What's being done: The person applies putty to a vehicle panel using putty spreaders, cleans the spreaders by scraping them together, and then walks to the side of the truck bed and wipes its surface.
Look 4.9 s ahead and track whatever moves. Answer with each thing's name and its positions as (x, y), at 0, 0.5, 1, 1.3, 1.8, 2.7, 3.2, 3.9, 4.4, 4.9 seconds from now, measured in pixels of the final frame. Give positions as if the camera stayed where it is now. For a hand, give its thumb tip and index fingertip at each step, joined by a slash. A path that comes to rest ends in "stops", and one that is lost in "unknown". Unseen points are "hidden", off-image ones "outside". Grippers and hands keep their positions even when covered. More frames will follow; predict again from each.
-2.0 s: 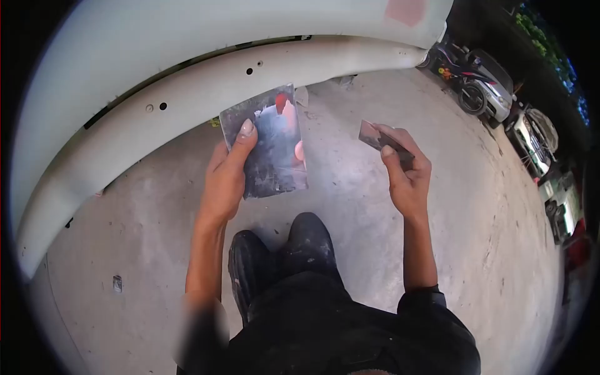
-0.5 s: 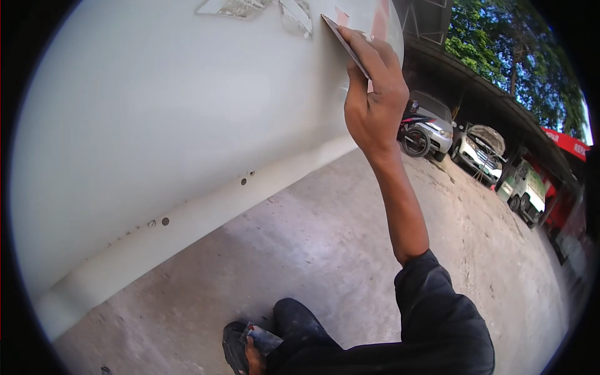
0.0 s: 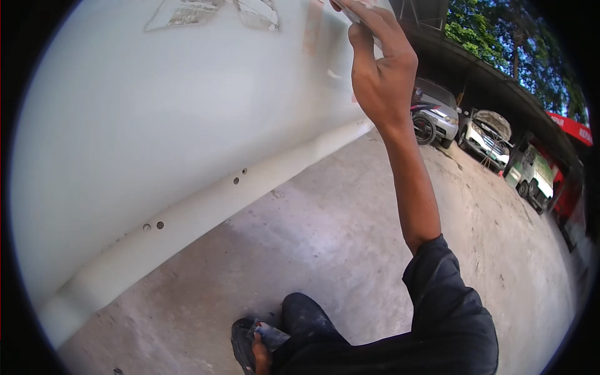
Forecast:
metal putty spreader with red hardener dab: (272, 336) (272, 336) (271, 336) (274, 334) (270, 266) (262, 290) (265, 342) stops
metal putty spreader with pink-coated edge: (347, 11) (298, 112) (341, 19) (299, 123) (317, 282) (383, 147) (352, 40) (334, 93) (323, 127) (360, 46)
left hand: (254, 333)/(262, 333) (256, 332)/(263, 332) (255, 332)/(264, 334) (261, 329)/(266, 330) (248, 262)/(267, 250) (248, 288)/(246, 281) (251, 337)/(248, 342) (250, 339)/(248, 340) (250, 339)/(248, 346) (250, 338)/(247, 339)
right hand: (358, 36)/(343, 3) (320, 130)/(296, 95) (344, 24)/outside (317, 132)/(299, 108) (331, 287)/(311, 301) (384, 157)/(375, 138) (348, 26)/outside (360, 27)/outside (336, 128)/(318, 113) (358, 39)/(350, 9)

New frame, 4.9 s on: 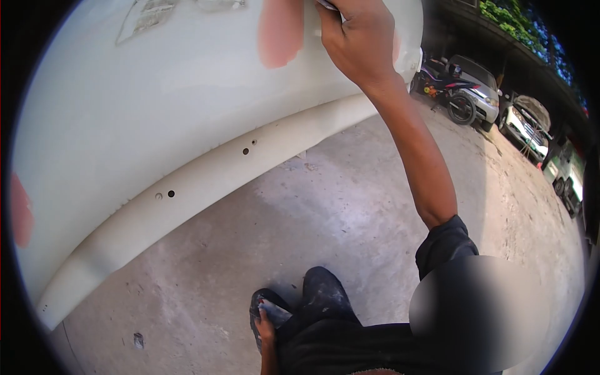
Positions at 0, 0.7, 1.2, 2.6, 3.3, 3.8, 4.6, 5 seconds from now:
metal putty spreader with red hardener dab: (275, 313) (275, 313) (275, 313) (283, 293) (270, 291) (286, 287) (289, 278) (302, 277)
metal putty spreader with pink-coated edge: (328, 6) (323, 53) (320, 84) (310, 277) (324, 298) (332, 312) (316, 312) (325, 308)
left hand: (262, 308)/(261, 309) (262, 307)/(261, 311) (262, 308)/(262, 313) (267, 290)/(277, 282) (257, 291)/(264, 283) (287, 296)/(283, 294) (249, 293)/(237, 288) outside/(150, 350)
right hand: outside outside (345, 86)/(314, 66) (315, 282)/(298, 267) (332, 276)/(321, 284) (316, 293)/(307, 307) (298, 285)/(299, 299) (309, 286)/(307, 295)

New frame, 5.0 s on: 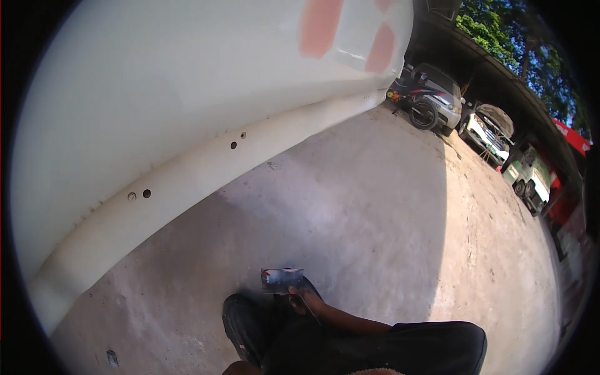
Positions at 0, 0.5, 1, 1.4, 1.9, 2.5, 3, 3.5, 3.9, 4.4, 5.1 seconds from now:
metal putty spreader with red hardener dab: (282, 279) (283, 278) (288, 276) (291, 279) (306, 284) (297, 288) (292, 287) stops
metal putty spreader with pink-coated edge: (309, 309) (308, 308) (313, 307) (313, 307) (322, 314) (317, 316) (315, 311) (310, 309) (311, 306) (314, 305) (316, 307)
left hand: outside outside outside outside (342, 312)/(331, 275) (267, 332)/(241, 320) stops
right hand: (290, 288)/(288, 298) (291, 286)/(291, 298) (296, 285)/(292, 295) (299, 287)/(294, 298) (312, 294)/(301, 300) (307, 297)/(298, 303) (305, 293)/(292, 298) (300, 292)/(287, 296) (301, 290)/(289, 296) (300, 290)/(290, 297) (298, 291)/(298, 301)

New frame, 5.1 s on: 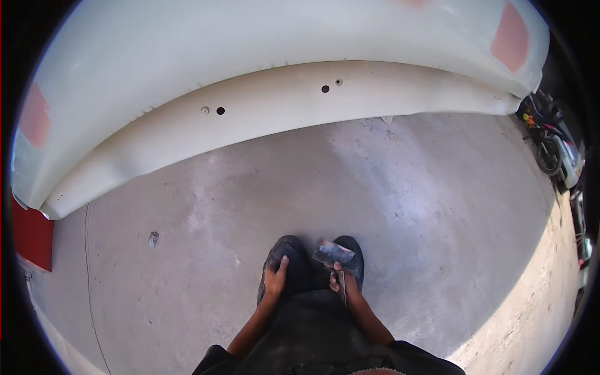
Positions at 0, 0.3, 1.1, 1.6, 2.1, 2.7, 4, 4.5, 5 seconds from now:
metal putty spreader with red hardener dab: (333, 254) (320, 255) (321, 259) (338, 264) (369, 268) (350, 277) (331, 267) (335, 272) (305, 293)
metal putty spreader with pink-coated edge: (343, 287) (338, 294) (347, 301) (378, 289) (408, 277) (375, 279) (357, 272) (361, 264) (369, 261)
left hand: (288, 259)/(284, 254) (298, 243)/(310, 244) (320, 266)/(323, 253) (334, 265)/(338, 256) (370, 281)/(367, 266) (363, 300)/(368, 279) (322, 259)/(324, 257) (328, 270)/(355, 257) (296, 283)/(306, 278)
right hand: (338, 263)/(332, 271) (329, 266)/(329, 279) (357, 271)/(341, 282) (388, 284)/(389, 270) (412, 275)/(407, 272) (367, 281)/(364, 279) (361, 271)/(358, 263) (360, 264)/(358, 261) (374, 257)/(370, 254)

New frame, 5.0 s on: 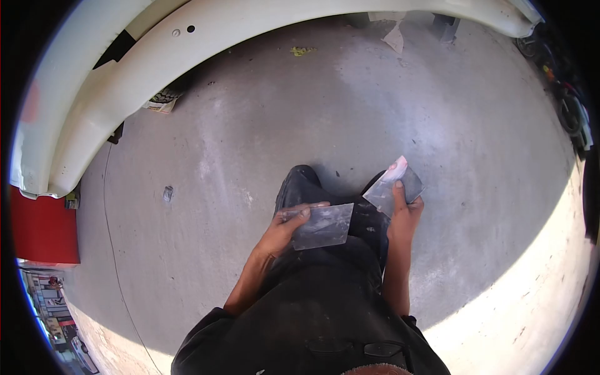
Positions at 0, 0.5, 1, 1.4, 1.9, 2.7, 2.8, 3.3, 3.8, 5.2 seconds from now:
metal putty spreader with red hardener dab: (322, 226) (315, 200) (308, 209) (306, 220) (288, 198) (323, 156) (321, 157) (322, 156) (298, 174) (321, 155)
metal putty spreader with pink-coated edge: (394, 187) (358, 154) (336, 158) (322, 164) (264, 143) (274, 169) (277, 174) (282, 177) (268, 184) (289, 182)
left hand: (311, 213)/(323, 207) (329, 159)/(328, 174) (321, 174)/(320, 175) (315, 170)/(321, 174) (253, 153)/(264, 154) (267, 164)/(266, 164) (274, 170)/(271, 171) (277, 184)/(289, 158) (275, 191)/(279, 164) (263, 177)/(294, 157)
right hand: (399, 182)/(395, 179) (372, 148)/(362, 146) (342, 160)/(337, 155) (329, 173)/(323, 176) (295, 201)/(296, 200) (323, 154)/(317, 146) (318, 154)/(314, 144) (315, 153)/(313, 148) (294, 188)/(297, 183) (310, 161)/(308, 156)

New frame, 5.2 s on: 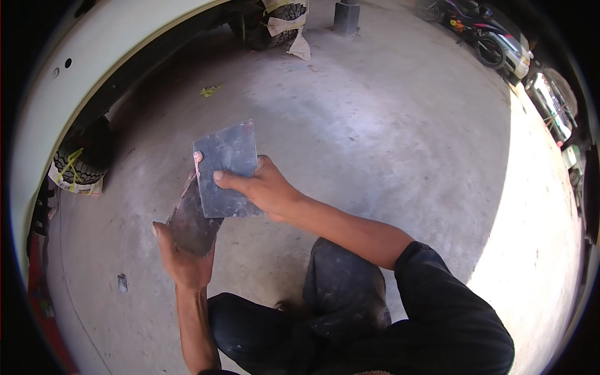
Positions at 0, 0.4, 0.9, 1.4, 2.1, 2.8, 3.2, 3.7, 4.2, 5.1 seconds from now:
metal putty spreader with red hardener dab: (228, 170) (226, 168) (201, 213) (208, 192) (199, 179) (146, 194) (128, 221) (124, 252) (137, 248) (147, 246)
metal putty spreader with pink-coated edge: (194, 217) (191, 229) (221, 256) (202, 243) (214, 257) (211, 255) (205, 241) (202, 196) (204, 203) (201, 198)
left hand: (154, 219)/(193, 183) (143, 262)/(191, 189) (199, 242)/(214, 200) (207, 234)/(219, 202) (181, 200)/(211, 203) (164, 207)/(180, 225) (128, 223)/(140, 215) (116, 256)/(113, 242) (127, 249)/(130, 234) (135, 246)/(139, 231)
right hand: (215, 182)/(214, 178) (214, 177)/(214, 175) (198, 237)/(201, 226) (206, 203)/(212, 191) (207, 180)/(208, 187) (211, 205)/(208, 219) (205, 233)/(206, 230) (202, 194)/(192, 194) (198, 193)/(184, 194) (197, 190)/(184, 193)

